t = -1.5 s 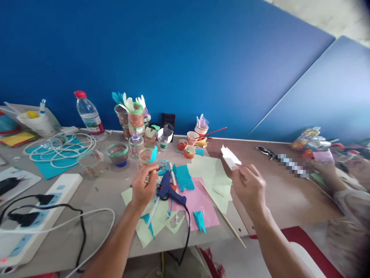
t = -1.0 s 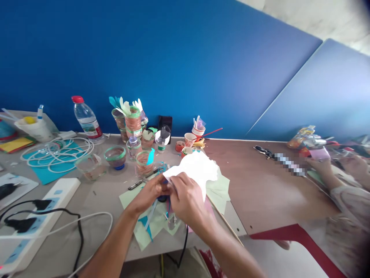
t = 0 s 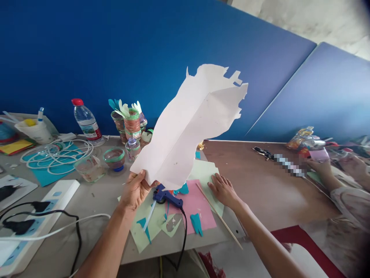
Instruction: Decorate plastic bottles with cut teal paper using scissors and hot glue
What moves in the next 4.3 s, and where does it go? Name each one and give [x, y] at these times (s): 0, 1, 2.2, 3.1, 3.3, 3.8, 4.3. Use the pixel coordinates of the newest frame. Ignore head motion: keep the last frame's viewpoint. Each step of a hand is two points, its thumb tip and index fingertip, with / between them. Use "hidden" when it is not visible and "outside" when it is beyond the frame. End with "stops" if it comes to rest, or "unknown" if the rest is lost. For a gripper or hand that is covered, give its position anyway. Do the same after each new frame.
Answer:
large white paper with cut edges: [186, 127] [178, 128] [176, 132] stops
pink paper sheet: [197, 205] [197, 205] [198, 204] [189, 198] stops
large teal paper scrap: [182, 188] [182, 188] [182, 188] [181, 176] [181, 176] [186, 177] [183, 175]
stack of pale green paper sheets: [207, 177] [205, 180] [210, 191] [211, 181] stops
right hand: [210, 183]/[210, 178] [213, 190]/[209, 183] [200, 182]/[196, 182] [188, 182]/[186, 186] [189, 177]/[187, 175] [191, 171]/[190, 166] [192, 165]/[190, 165]

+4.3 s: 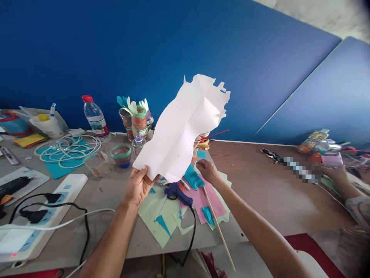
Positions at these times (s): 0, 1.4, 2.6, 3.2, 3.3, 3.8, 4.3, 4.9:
large white paper with cut edges: [183, 129] [162, 112] [155, 108] [159, 111] [159, 114] [161, 113] [161, 111] [159, 114]
blue hot glue gun: [176, 192] [176, 192] [196, 182] [218, 196] [215, 198] [211, 196] [206, 197] [210, 194]
right hand: [198, 164]/[196, 165] [194, 185]/[189, 184] [206, 192]/[201, 182] [226, 210]/[225, 199] [223, 211]/[220, 200] [219, 209]/[216, 199] [208, 194]/[201, 190] [172, 193]/[168, 186]

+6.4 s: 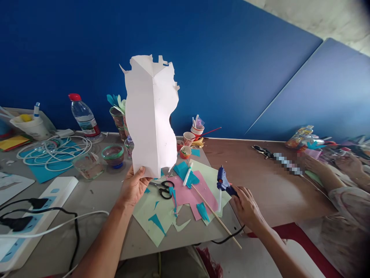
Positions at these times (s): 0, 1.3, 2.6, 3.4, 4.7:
large white paper with cut edges: [151, 115] [152, 115] [154, 118] [153, 116] [159, 115]
blue hot glue gun: [224, 182] [216, 163] [196, 203] [216, 161] [204, 163]
long wooden stick: [217, 216] [217, 216] [184, 205] [206, 164] [219, 169]
right hand: [233, 195]/[229, 186] [222, 173]/[221, 170] [210, 214]/[204, 199] [224, 171]/[223, 162] [184, 181]/[178, 183]

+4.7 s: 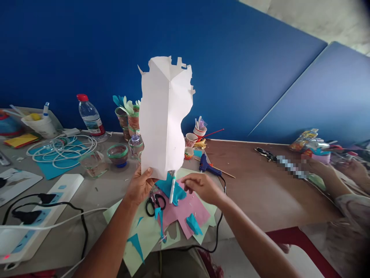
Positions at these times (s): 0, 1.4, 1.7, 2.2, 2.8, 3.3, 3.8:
large white paper with cut edges: [165, 116] [151, 111] [143, 105] [157, 120] [172, 128] [178, 132] [181, 127]
black-handled scissors: [154, 201] [174, 170] [172, 164] [187, 156] [194, 161] stops
left hand: [153, 167]/[151, 157] [148, 167]/[149, 157] [149, 165]/[148, 156] [152, 166]/[150, 156] [160, 168]/[159, 160] [164, 170]/[164, 165] [159, 165]/[159, 161]
right hand: [188, 181]/[181, 183] [179, 171]/[178, 164] [178, 163]/[172, 156] [190, 160]/[184, 152] [193, 166]/[188, 152] [194, 167]/[182, 155] [195, 169]/[183, 158]

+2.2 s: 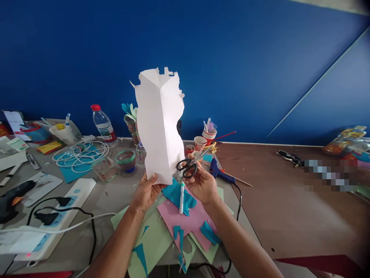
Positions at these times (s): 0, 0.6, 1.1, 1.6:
large white paper with cut edges: [161, 125] [177, 133] [183, 136] [186, 131]
black-handled scissors: [192, 163] [199, 169] [195, 168] [196, 170]
left hand: [157, 173]/[155, 162] [164, 175]/[165, 166] [169, 177]/[169, 171] [163, 172]/[164, 167]
right hand: [195, 167]/[190, 158] [198, 174]/[194, 159] [199, 176]/[188, 162] [200, 178]/[188, 165]

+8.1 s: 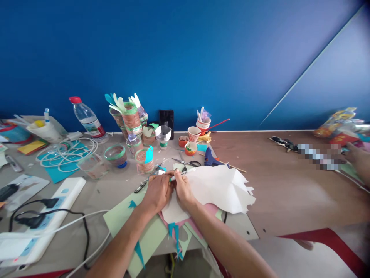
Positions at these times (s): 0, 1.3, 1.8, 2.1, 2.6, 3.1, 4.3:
left hand: [170, 183]/[173, 182] [162, 189]/[165, 180] [157, 187]/[166, 180] stops
right hand: [176, 169]/[167, 177] [173, 179]/[169, 177] [170, 184]/[166, 185] [169, 186]/[164, 187] [169, 185]/[164, 187] [168, 184]/[164, 187] [171, 182]/[167, 184]

